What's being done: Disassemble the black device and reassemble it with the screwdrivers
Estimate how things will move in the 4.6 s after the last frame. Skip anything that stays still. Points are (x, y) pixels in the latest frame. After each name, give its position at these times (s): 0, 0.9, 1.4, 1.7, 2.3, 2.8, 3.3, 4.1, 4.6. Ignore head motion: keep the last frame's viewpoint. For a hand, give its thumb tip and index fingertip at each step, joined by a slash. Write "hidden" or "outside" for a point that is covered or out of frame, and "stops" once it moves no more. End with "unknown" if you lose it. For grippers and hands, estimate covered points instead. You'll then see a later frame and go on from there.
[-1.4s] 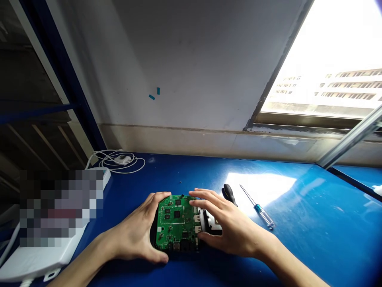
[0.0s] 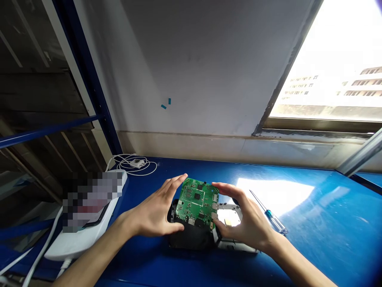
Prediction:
left hand: (181, 227)/(188, 174) (184, 216)/(192, 174) (185, 218)/(193, 177) (186, 218)/(192, 177) (185, 219)/(191, 177) (185, 219)/(191, 177) (185, 219)/(191, 178) (196, 223)/(203, 184) (191, 222)/(200, 181)
right hand: (217, 214)/(218, 186) (210, 223)/(210, 183) (211, 218)/(210, 182) (210, 219)/(214, 180) (210, 219)/(215, 180) (209, 220)/(216, 180) (210, 220)/(216, 179) (207, 219)/(209, 184) (203, 239)/(212, 187)

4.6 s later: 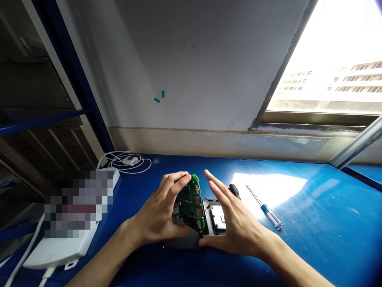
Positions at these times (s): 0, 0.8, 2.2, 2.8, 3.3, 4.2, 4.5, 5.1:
green circuit board: (193, 205) (194, 205) (196, 203) (196, 203) (196, 202) (197, 202) (185, 192) (191, 201)
left hand: (186, 220)/(195, 178) (194, 234)/(186, 176) (183, 221)/(189, 178) (184, 220)/(189, 179) (183, 220)/(189, 180) (194, 214)/(200, 174) (183, 204)/(180, 161) (208, 238)/(182, 165)
right hand: (198, 238)/(208, 185) (202, 228)/(211, 175) (209, 223)/(214, 176) (209, 223)/(217, 175) (209, 222)/(216, 176) (200, 234)/(222, 180) (200, 231)/(208, 177) (200, 231)/(209, 175)

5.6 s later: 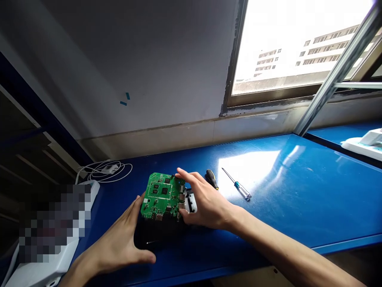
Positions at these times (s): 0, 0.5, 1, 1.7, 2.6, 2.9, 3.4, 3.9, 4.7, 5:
green circuit board: (163, 198) (155, 207) (154, 211) (147, 214) (153, 213) (154, 213) (153, 213) (152, 214) (149, 221) (156, 227)
black device case tray: (159, 224) (157, 219) (159, 219) (157, 220) (159, 218) (160, 217) (159, 217) (159, 218) (154, 223) (153, 235)
left hand: (152, 251)/(144, 190) (153, 242)/(145, 190) (152, 244)/(147, 191) (153, 247)/(153, 193) (149, 247)/(157, 200) (149, 248)/(157, 203) (150, 245)/(156, 200) (151, 244)/(154, 197) (152, 252)/(159, 214) (148, 262)/(155, 219)
right hand: (182, 207)/(175, 167) (185, 211)/(167, 179) (185, 214)/(165, 184) (186, 219)/(165, 189) (177, 234)/(164, 193) (177, 235)/(164, 194) (175, 218)/(166, 190) (170, 195)/(169, 193) (176, 190)/(182, 197) (192, 170)/(194, 177)

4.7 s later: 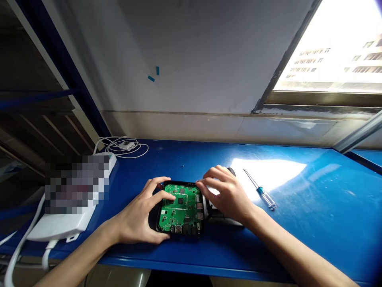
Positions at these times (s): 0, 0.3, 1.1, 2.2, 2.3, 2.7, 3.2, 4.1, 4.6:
green circuit board: (181, 209) (189, 217) stops
black device case tray: (180, 210) (172, 221) stops
black device cover with label: (221, 206) (221, 206) (229, 206) (210, 184) (206, 187) (185, 201) (204, 192) (185, 193) (184, 194)
left hand: (163, 233)/(175, 200) (158, 242)/(169, 204) (226, 243)/(226, 187) (210, 208)/(198, 144) (206, 212)/(192, 146) (165, 222)/(161, 164) (225, 236)/(183, 152) (172, 210)/(185, 173) (168, 212)/(175, 173)
right hand: (199, 182)/(202, 189) (218, 165)/(217, 172) (223, 157)/(220, 165) (200, 230)/(204, 175) (198, 231)/(202, 173) (192, 238)/(194, 173) (205, 247)/(208, 163) (197, 215)/(204, 162) (197, 219)/(202, 164)

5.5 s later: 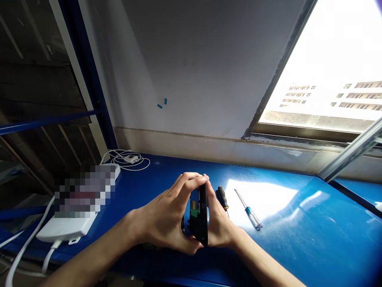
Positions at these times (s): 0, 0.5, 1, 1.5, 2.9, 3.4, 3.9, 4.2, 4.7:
black device case tray: (163, 231) (163, 231) (163, 231) (161, 229) (165, 231) (165, 231) (165, 231) (165, 237) (169, 239)
black device cover with label: (202, 214) (180, 210) (169, 219) (163, 224) (164, 224) (167, 226) (167, 226) (167, 232) (170, 234)
black and yellow screwdriver: (223, 201) (223, 201) (223, 201) (223, 201) (223, 201) (221, 194) (219, 187) (211, 187) (215, 185)
left hand: (194, 240)/(210, 178) (164, 236)/(169, 174) (145, 243)/(157, 183) (145, 254)/(155, 195) (146, 247)/(167, 203) (149, 251)/(169, 204) (141, 256)/(160, 209) (142, 262)/(161, 211) (146, 269)/(165, 214)
right hand: (183, 243)/(207, 177) (184, 241)/(202, 177) (178, 253)/(185, 183) (173, 262)/(175, 192) (166, 261)/(172, 201) (193, 194)/(197, 177) (216, 178)/(216, 169) (214, 178)/(214, 169) (219, 177)/(220, 168)

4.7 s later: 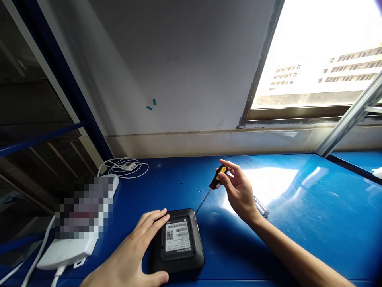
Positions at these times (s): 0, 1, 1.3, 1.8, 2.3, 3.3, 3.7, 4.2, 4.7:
black device case tray: (178, 243) (187, 251) stops
black device cover with label: (178, 238) (187, 244) (186, 244) (186, 245) (186, 245) (186, 245) (186, 244) (188, 244) (189, 245)
black and yellow screwdriver: (216, 181) (216, 185) (216, 185) (214, 187) (214, 188) (214, 188) (214, 192) (218, 193) (225, 196)
small screw: (196, 213) (197, 221) (197, 220) (197, 221) (197, 221) (197, 221) (196, 222) hidden hidden
left hand: (159, 279)/(171, 218) (171, 286)/(179, 221) stops
right hand: (219, 172)/(219, 162) (219, 176)/(219, 164) (219, 177)/(219, 165) (218, 179)/(217, 166) (217, 181)/(215, 167) (216, 181)/(215, 168) (216, 186)/(216, 170) (216, 188)/(216, 171) (221, 192)/(226, 175)

